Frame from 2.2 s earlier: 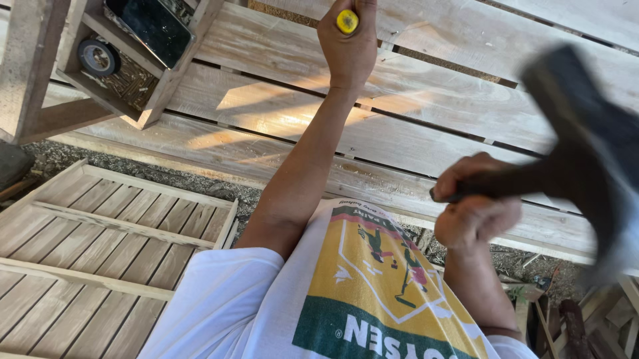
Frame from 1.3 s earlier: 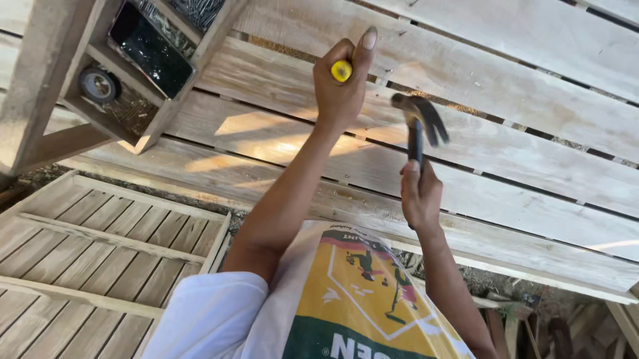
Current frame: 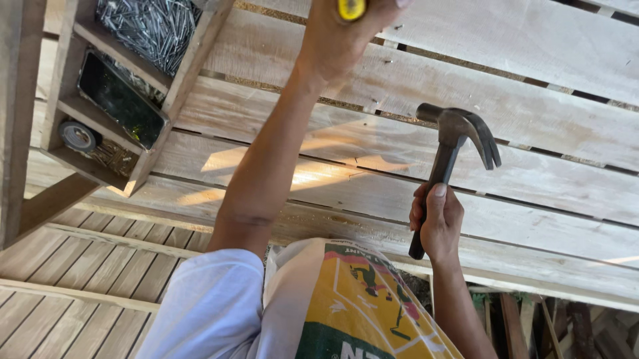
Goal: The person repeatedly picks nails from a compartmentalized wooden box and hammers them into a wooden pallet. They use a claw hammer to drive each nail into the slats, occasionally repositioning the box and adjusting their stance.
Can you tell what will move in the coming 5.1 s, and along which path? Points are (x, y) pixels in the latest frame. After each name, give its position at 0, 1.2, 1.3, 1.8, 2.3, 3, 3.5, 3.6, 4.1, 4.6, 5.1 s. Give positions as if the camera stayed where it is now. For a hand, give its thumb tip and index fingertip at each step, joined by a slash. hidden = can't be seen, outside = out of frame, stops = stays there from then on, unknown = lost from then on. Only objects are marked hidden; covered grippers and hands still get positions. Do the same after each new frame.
black claw hammer: (446, 158) (410, 137) (412, 140) (407, 137) (411, 97) (415, 92) (502, 9) outside outside outside outside
yellow-handled chisel: (350, 8) (344, 21) (330, 12) outside hidden hidden hidden hidden hidden outside outside
left hand: (394, 2)/(390, 10) outside/(355, 33) outside/(348, 28) outside unknown
right hand: (443, 182)/(419, 192) (403, 156)/(404, 167) (405, 161)/(408, 164) (406, 160)/(410, 154) (407, 120)/(414, 116) (413, 117)/(418, 111) (491, 42)/(467, 46) outside outside outside outside/(509, 9)

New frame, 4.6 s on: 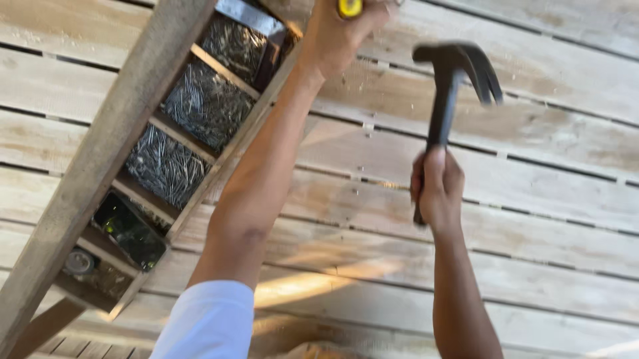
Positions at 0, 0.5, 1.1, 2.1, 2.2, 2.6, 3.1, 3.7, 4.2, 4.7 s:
black claw hammer: (442, 110) (434, 140) (426, 137) (475, 121) (410, 103) (425, 160) (426, 160) (445, 167) (408, 190) (408, 187)
yellow-handled chisel: (349, 7) (306, 46) outside (348, 17) (348, 19) (305, 83) (327, 108) (328, 107) (292, 141) (308, 141)
left hand: (390, 5)/(372, 24) (351, 32)/(333, 65) outside/(374, 9) unknown
right hand: (437, 151)/(417, 172) (434, 176)/(412, 193) (429, 176)/(406, 194) (419, 143)/(412, 150) (415, 134)/(408, 154) (427, 195)/(408, 215) (426, 196)/(407, 210) (416, 218)/(399, 223) (410, 220)/(396, 235) (410, 220)/(394, 234)

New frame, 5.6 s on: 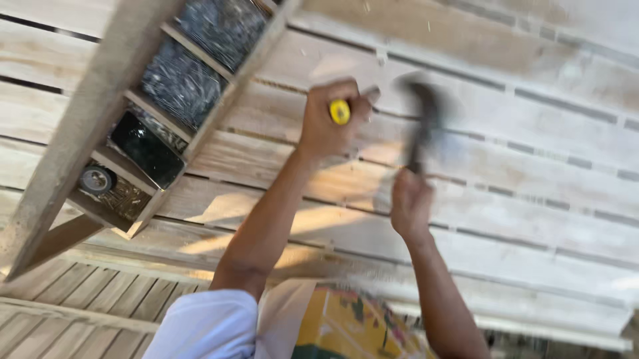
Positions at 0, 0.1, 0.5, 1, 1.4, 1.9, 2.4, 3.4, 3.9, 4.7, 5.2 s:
black claw hammer: (420, 140) (404, 113) (414, 124) (476, 94) (440, 83) (449, 46) outside outside outside (499, 95) (416, 169)
yellow-handled chisel: (339, 112) (337, 119) (288, 134) (217, 229) stops
left hand: (378, 85)/(349, 103) (380, 103)/(346, 114) (331, 113)/(322, 88) (328, 102)/(314, 66) (326, 101)/(314, 61) (326, 94)/(313, 56) (326, 93)/(313, 52) (329, 87)/(316, 45) (331, 84)/(317, 42) (321, 87)/(307, 47) (291, 159)/(278, 129)
right hand: (411, 165)/(403, 178) (406, 143)/(396, 163) (412, 150)/(404, 162) (459, 147)/(437, 150) (438, 111)/(423, 124) (453, 82)/(431, 100) (531, 76)/(495, 74) outside outside (463, 143)/(437, 137) (418, 199)/(403, 205)

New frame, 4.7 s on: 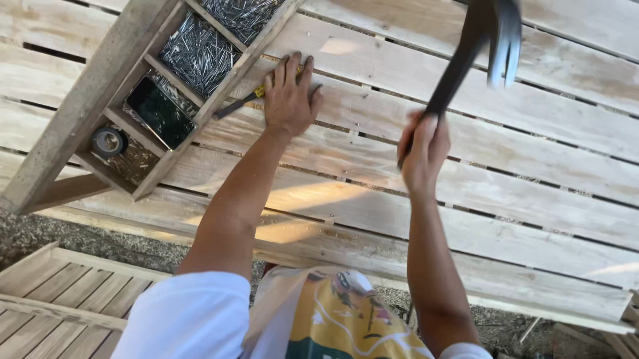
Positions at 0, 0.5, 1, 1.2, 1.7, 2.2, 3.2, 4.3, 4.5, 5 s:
black claw hammer: (461, 65) (401, 143) (389, 140) (392, 140) (404, 161) (386, 182) (383, 203) (377, 231) (388, 224) (417, 224)
yellow-handled chisel: (254, 95) (254, 95) (254, 95) (254, 95) (254, 95) (254, 95) (254, 95) (254, 95) (254, 95) (241, 169)
left hand: (319, 87)/(309, 53) (290, 150)/(280, 122) (290, 147)/(279, 120) (289, 148)/(279, 123) (287, 142)/(275, 116) stops
right hand: (438, 106)/(417, 110) (405, 170)/(392, 184) (390, 174)/(390, 183) (397, 165)/(393, 179) (404, 196)/(391, 208) (391, 214)/(382, 224) (394, 234)/(385, 249) (393, 257)/(399, 266) (402, 251)/(410, 261) (427, 240)/(422, 262)

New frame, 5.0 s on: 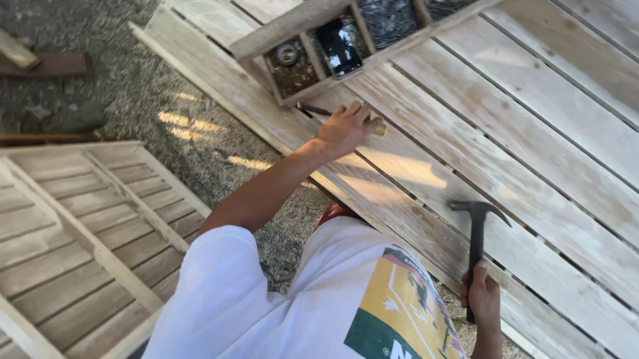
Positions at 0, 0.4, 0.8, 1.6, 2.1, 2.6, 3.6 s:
black claw hammer: (476, 242) (471, 256) (473, 292) (507, 324) (551, 289) (543, 267) (539, 268)
yellow-handled chisel: (341, 119) (233, 51) stops
wooden compartment toolbox with nails: (364, 32) (364, 32) (430, 23) (495, 50) (456, 22) outside outside
left hand: (362, 131)/(382, 119) (376, 89)/(381, 71) (398, 3)/outside (469, 42)/(476, 14) (404, 56)/(405, 53) outside outside
right hand: (481, 260)/(463, 280) (458, 270)/(452, 284) (455, 300)/(442, 306) (489, 330)/(478, 327) (527, 291)/(515, 293) (519, 268)/(507, 276) (520, 269)/(506, 275)

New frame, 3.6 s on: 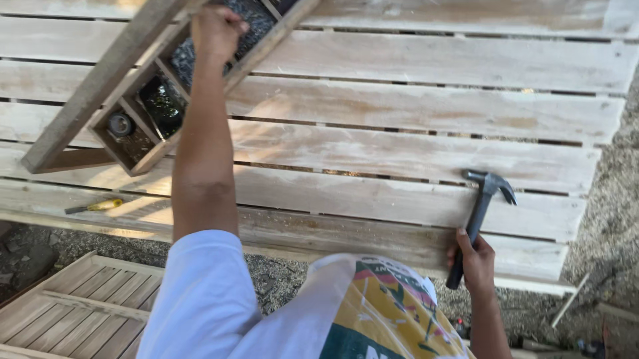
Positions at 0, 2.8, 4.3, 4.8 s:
black claw hammer: (478, 214) (467, 153) (470, 208) (573, 343)
left hand: (239, 25)/(234, 21) (283, 59)/(280, 64) (325, 78)/(326, 70) unknown
right hand: (461, 228)/(455, 238) (458, 172)/(463, 186) (464, 221)/(468, 230) (497, 286)/(508, 263)

